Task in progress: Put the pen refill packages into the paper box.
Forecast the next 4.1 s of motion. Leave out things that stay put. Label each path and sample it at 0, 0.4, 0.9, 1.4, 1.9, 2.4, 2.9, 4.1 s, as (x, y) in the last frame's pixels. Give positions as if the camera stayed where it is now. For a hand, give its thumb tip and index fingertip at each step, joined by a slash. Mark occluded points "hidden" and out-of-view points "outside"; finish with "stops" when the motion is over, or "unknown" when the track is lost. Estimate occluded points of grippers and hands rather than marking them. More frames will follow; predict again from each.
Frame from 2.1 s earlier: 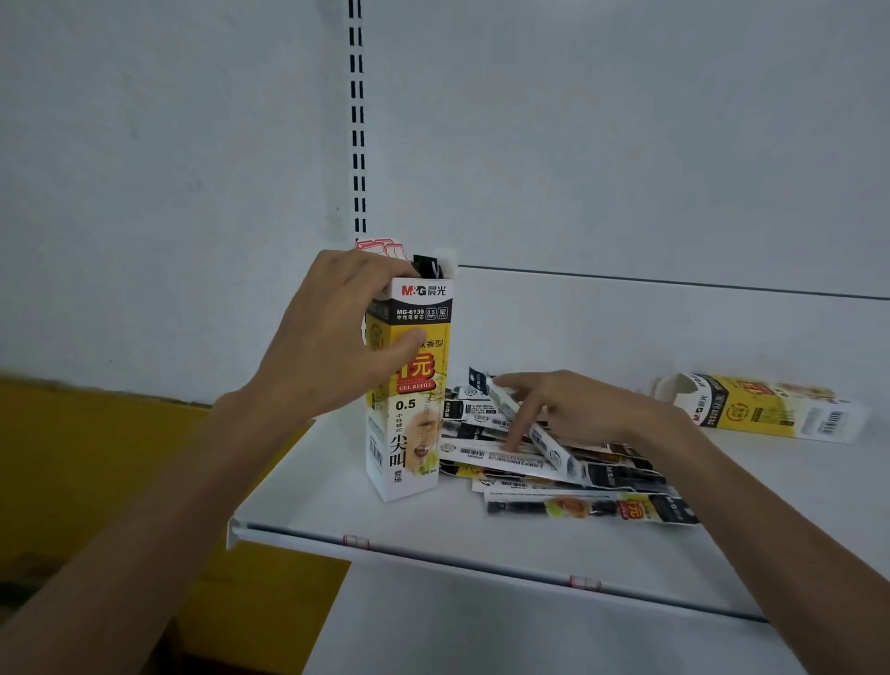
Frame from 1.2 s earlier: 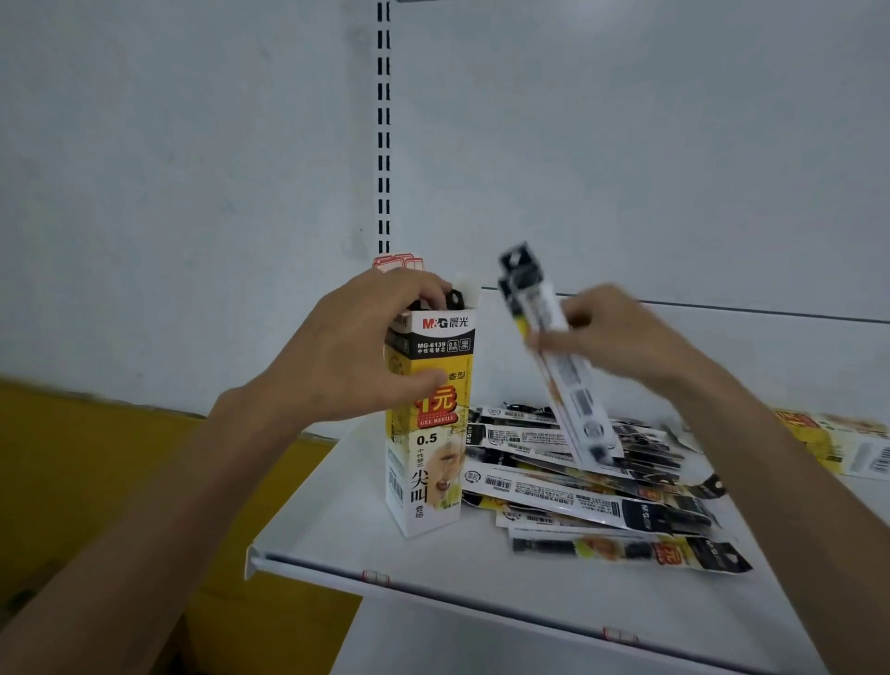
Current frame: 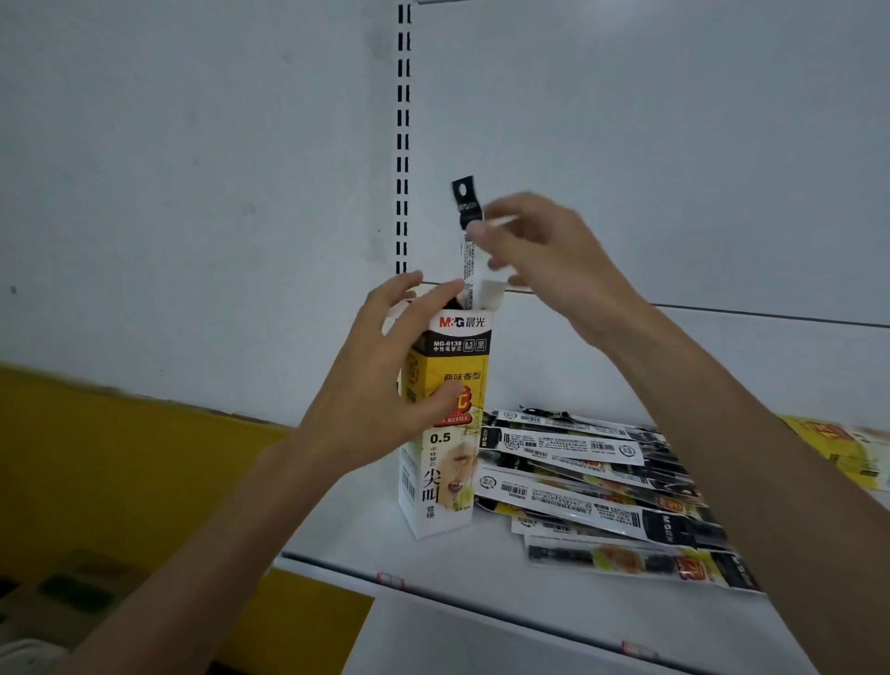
bunch of pen refill packages: (473, 257) (449, 305) hidden hidden hidden hidden hidden hidden
pen refill package: hidden hidden hidden hidden (572, 443) (566, 349) (541, 433) (560, 233)
left hand: (465, 385)/(463, 287) (461, 388)/(438, 276) (454, 322)/(461, 283) (437, 290)/(451, 299) (432, 291)/(453, 315) (427, 294)/(447, 312) (459, 335)/(446, 301) (437, 375)/(454, 291)
right hand: (462, 223)/(469, 223) (469, 274)/(454, 312) (482, 254)/(453, 280) (496, 263)/(472, 280) (548, 445)/(540, 414) (547, 374)/(559, 376) (532, 452)/(516, 437) (543, 231)/(546, 211)

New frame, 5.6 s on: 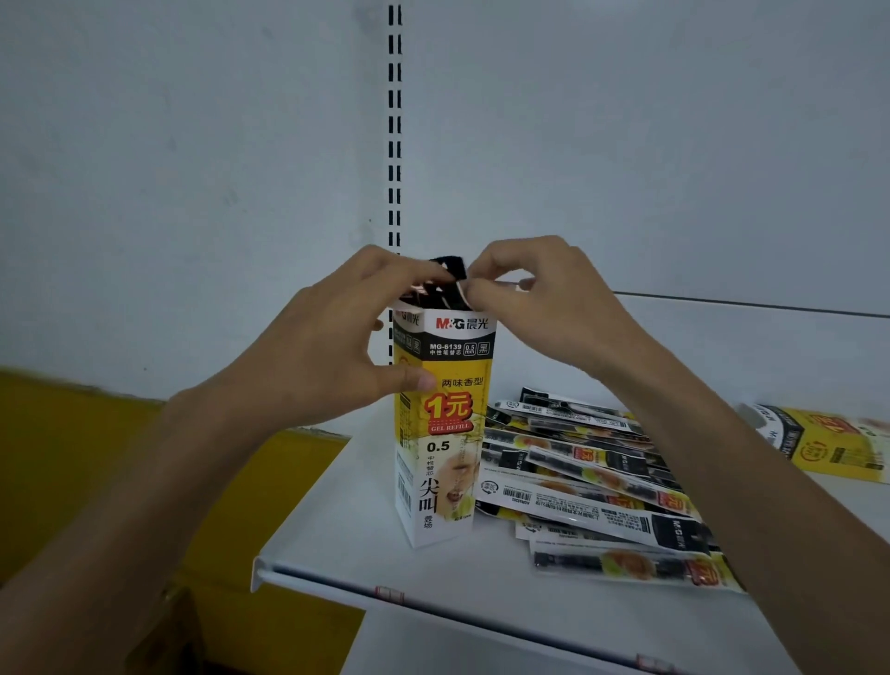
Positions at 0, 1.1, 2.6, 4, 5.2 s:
pen refill package: (448, 278) (459, 298) stops
pair of pen refill packages: hidden (567, 408) (594, 406) (603, 416) (620, 136)
left hand: (441, 381)/(457, 267) (461, 377)/(463, 301) (449, 372)/(456, 284) (447, 369)/(457, 283) (456, 372)/(469, 287)
right hand: (453, 276)/(454, 293) (582, 432)/(565, 428) (576, 416)/(569, 387) (573, 429)/(591, 425) (588, 106)/(573, 142)

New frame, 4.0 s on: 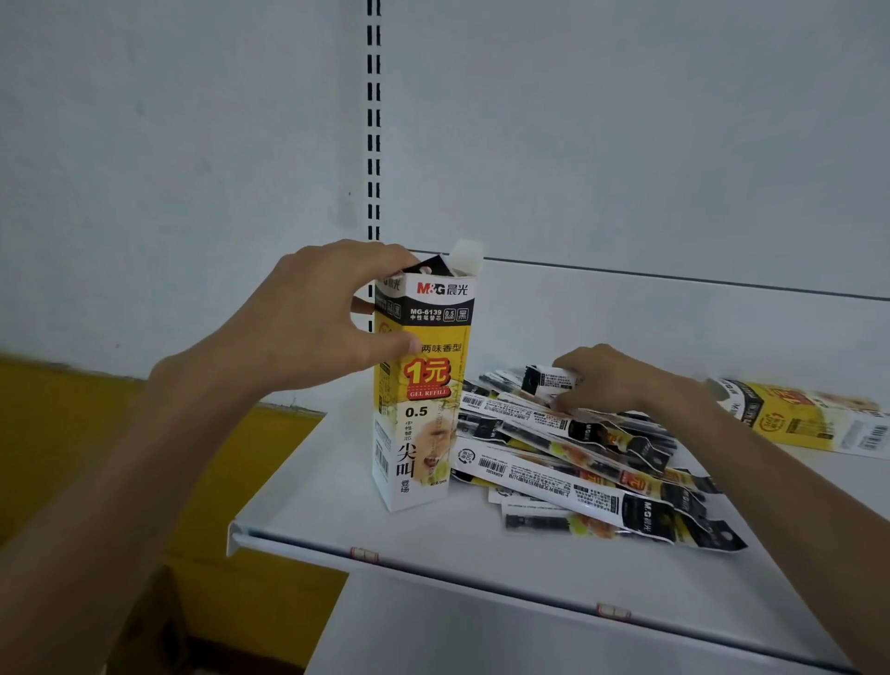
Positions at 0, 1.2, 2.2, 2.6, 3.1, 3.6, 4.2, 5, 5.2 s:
pair of pen refill packages: (577, 390) (595, 102) (468, 211) (449, 250) (438, 251) (426, 263) (421, 268) hidden hidden
left hand: (423, 337)/(434, 252) (431, 339)/(446, 256) (435, 341)/(441, 268) (426, 341)/(436, 269) (424, 344)/(437, 267) (430, 345)/(430, 223) (423, 346)/(430, 238) (436, 320)/(425, 258) (438, 307)/(426, 252)
right hand: (548, 402)/(565, 397) (564, 71)/(548, 107) (440, 169)/(459, 161) (447, 225)/(454, 217) (448, 223)/(431, 243) (446, 222)/(441, 280) (439, 222)/(445, 278) (522, 430)/(527, 413) (539, 396)/(524, 378)

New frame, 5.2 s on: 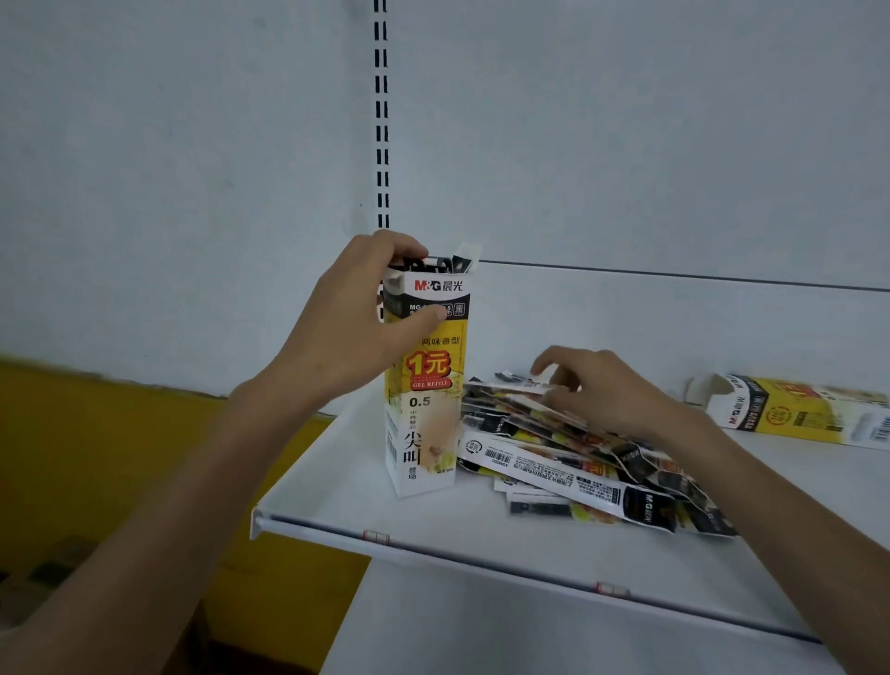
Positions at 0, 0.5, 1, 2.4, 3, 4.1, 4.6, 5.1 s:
bunch of pen refill packages: hidden (580, 426) (574, 427) (570, 122) (458, 142) (437, 206) (444, 219) (420, 264)
left hand: (440, 304)/(429, 254) (435, 297)/(426, 261) (433, 298)/(424, 262) (444, 302)/(469, 256) (445, 305)/(450, 278) (447, 305)/(436, 295) (444, 303)/(444, 278) (441, 310)/(420, 250)
right hand: (543, 391)/(528, 375) (550, 405)/(544, 401) (566, 415)/(526, 413) (552, 76)/(557, 85) (422, 139)/(440, 158) (423, 217)/(438, 178) (448, 223)/(441, 187) (471, 237)/(442, 275)

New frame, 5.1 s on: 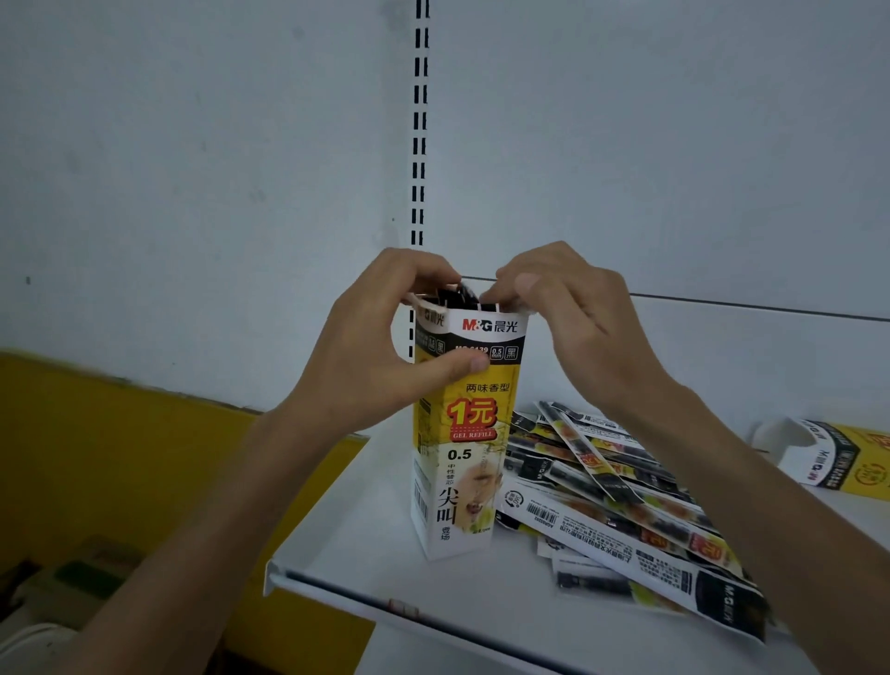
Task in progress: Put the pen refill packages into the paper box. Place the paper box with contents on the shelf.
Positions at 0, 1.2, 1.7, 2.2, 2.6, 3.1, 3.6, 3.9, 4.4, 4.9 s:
yellow and white M&G paper box: (464, 430) (631, 300) outside outside outside outside outside stops
yellow and white M&G paper box: (839, 458) (839, 458) (839, 458) (839, 458) outside outside (786, 352) (508, 364) (448, 404) (456, 400)
pair of pen refill packages: hidden hidden hidden hidden hidden hidden hidden hidden (678, 495) (618, 437)
left hand: (488, 352)/(465, 281) (631, 226)/(564, 166) outside outside outside outside (835, 374)/(726, 269) (575, 375)/(475, 259) (487, 401)/(401, 292) (487, 405)/(408, 279)
right hand: (527, 268)/(488, 307) (671, 436)/(710, 336) outside outside outside outside (762, 409)/(787, 333) (628, 492)/(616, 444) (654, 470)/(606, 450) (625, 400)/(586, 406)

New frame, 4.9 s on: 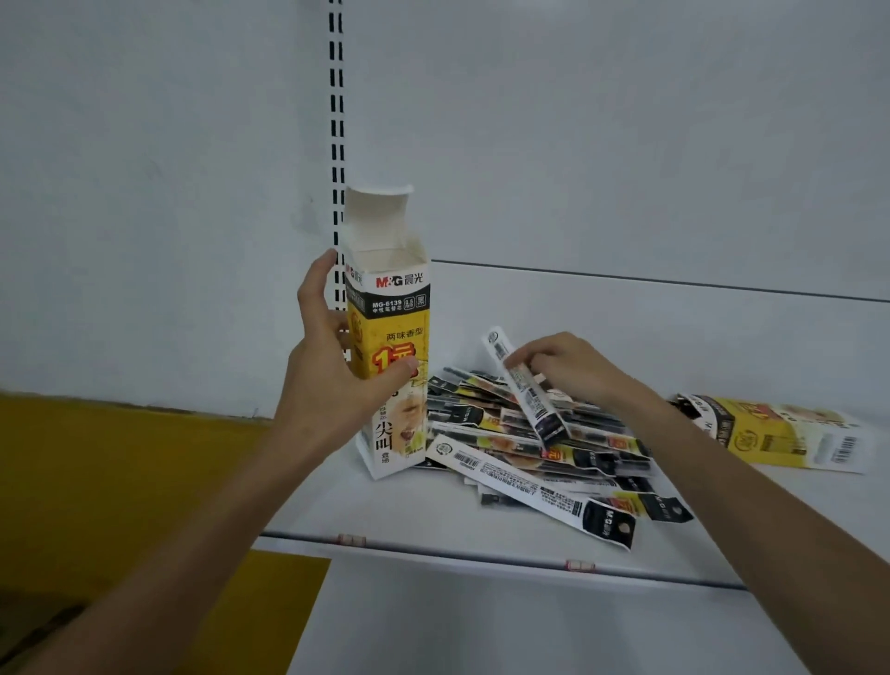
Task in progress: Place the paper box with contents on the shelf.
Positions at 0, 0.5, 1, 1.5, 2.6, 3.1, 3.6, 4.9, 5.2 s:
yellow and white M&G paper box: (388, 362) (393, 368) (390, 365) (399, 361) (406, 369) (413, 370) (413, 372) (425, 341) (414, 340)
pair of pen refill packages: (526, 387) (513, 382) (480, 242) (456, 234) (508, 105) (505, 128) (472, 174) (425, 321) (411, 320)
white pen refill package with black tab: hidden hidden hidden hidden hidden hidden hidden (592, 389) (615, 314)
left hand: (416, 360)/(340, 250) (413, 343)/(342, 239) (423, 346)/(372, 213) (421, 326)/(388, 223) (442, 339)/(388, 223) (451, 338)/(395, 225) (451, 346)/(395, 225) (447, 362)/(401, 288) (436, 359)/(392, 264)
right hand: (530, 355)/(499, 364) (503, 385)/(480, 348) (511, 308)/(451, 242) (455, 267)/(441, 238) (479, 101)/(458, 136) (464, 92)/(439, 146) (447, 146)/(457, 138) (570, 334)/(548, 344) (558, 325)/(562, 352)

